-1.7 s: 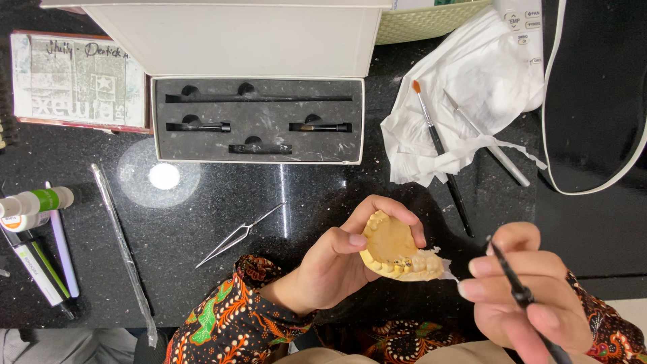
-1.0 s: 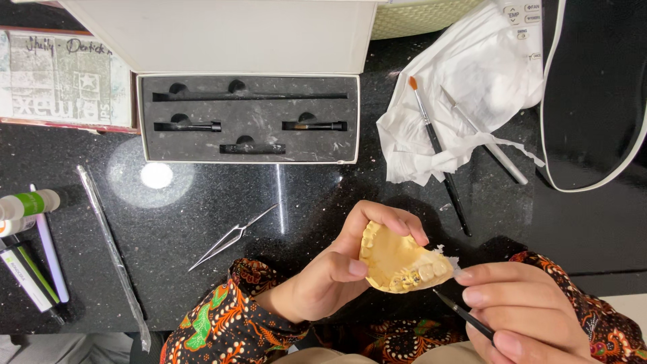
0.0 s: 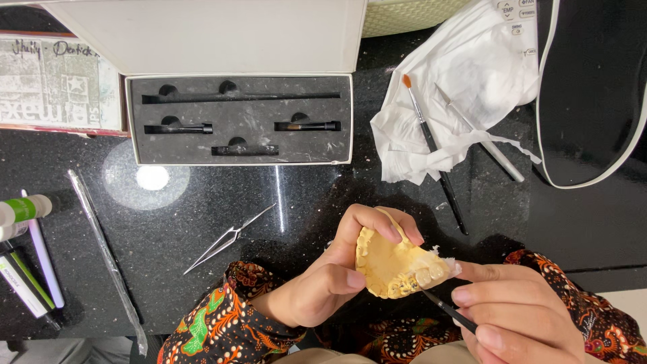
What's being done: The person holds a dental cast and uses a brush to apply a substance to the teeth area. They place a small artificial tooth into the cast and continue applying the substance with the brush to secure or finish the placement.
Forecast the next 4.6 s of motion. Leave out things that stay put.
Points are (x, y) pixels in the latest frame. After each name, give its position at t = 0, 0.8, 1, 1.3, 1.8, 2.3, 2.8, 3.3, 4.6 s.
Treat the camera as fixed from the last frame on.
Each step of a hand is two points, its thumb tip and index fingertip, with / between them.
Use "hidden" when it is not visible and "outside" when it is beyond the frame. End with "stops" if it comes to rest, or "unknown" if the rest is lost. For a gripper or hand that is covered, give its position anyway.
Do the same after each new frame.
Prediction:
thick dark-handled brush: (465, 322) (466, 321) (465, 319) (463, 319) (465, 319) (465, 321) (464, 321) (465, 321) (490, 293)
right hand: (464, 315)/(493, 321) (467, 317)/(495, 319) (471, 321)/(494, 320) (470, 322)/(494, 323) (465, 320)/(494, 319) (468, 322)/(499, 321) (473, 325)/(495, 323) (469, 323)/(497, 321) (444, 307)/(443, 257)

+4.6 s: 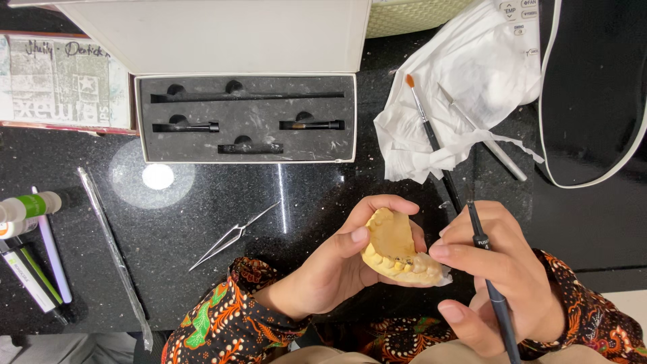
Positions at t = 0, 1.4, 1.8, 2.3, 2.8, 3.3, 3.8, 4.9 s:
yellow dental cast: (398, 251) (394, 264) (384, 241) (385, 240) (390, 253) stops
thick dark-handled brush: (492, 283) (495, 285) (487, 296) (479, 291) (500, 280) (497, 281) (496, 281) (492, 282)
left hand: (365, 225)/(412, 207) (384, 226)/(412, 189) (353, 203)/(391, 172) (352, 207)/(388, 172) (378, 227)/(398, 178) (383, 227)/(404, 183) stops
right hand: (447, 298)/(446, 248) (432, 290)/(434, 268) (415, 291)/(431, 286) (418, 282)/(424, 279) (433, 281)/(437, 262) (432, 284)/(442, 268) (429, 283)/(440, 267) (425, 282)/(435, 271)

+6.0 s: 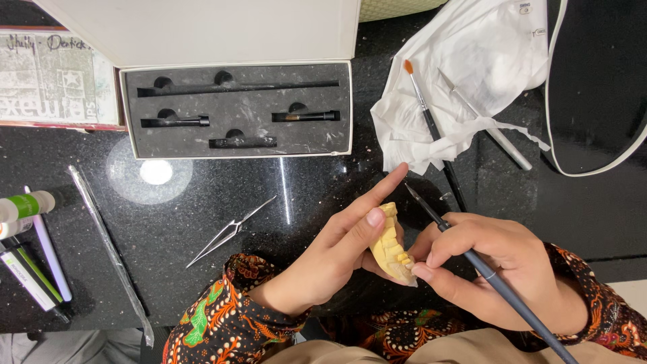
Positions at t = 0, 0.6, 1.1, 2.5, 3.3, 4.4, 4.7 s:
yellow dental cast: (389, 248) (389, 249) (383, 235) (391, 216) (392, 218) (387, 243) (385, 243)
thick dark-handled brush: (494, 280) (498, 277) (479, 282) (486, 271) (475, 263) (481, 276) (492, 272)
left hand: (378, 211)/(400, 172) (375, 211)/(401, 172) (351, 200)/(382, 158) (384, 245)/(376, 159) (404, 259)/(365, 161) (369, 225)/(377, 160) (365, 221)/(379, 162)
right hand: (422, 274)/(433, 264) (431, 276)/(435, 255) (406, 279)/(431, 246) (428, 242)/(435, 236) (430, 228)/(441, 219) (411, 286)/(424, 231) (432, 272)/(432, 240)

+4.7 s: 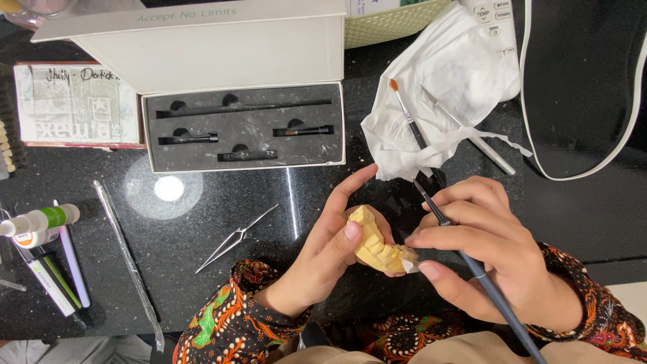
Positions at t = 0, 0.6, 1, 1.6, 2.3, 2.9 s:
thick dark-handled brush: (474, 268) (464, 279) (476, 266) (485, 272) stops
left hand: (355, 223)/(371, 170) (357, 215)/(370, 171) (354, 211)/(376, 173) (364, 213)/(381, 178) (367, 216)/(385, 182) (367, 217)/(388, 184)
right hand: (421, 270)/(419, 239) (413, 268)/(418, 256) (421, 264)/(423, 246) (421, 275)/(414, 249) (420, 269)/(421, 256) (422, 269)/(421, 256)

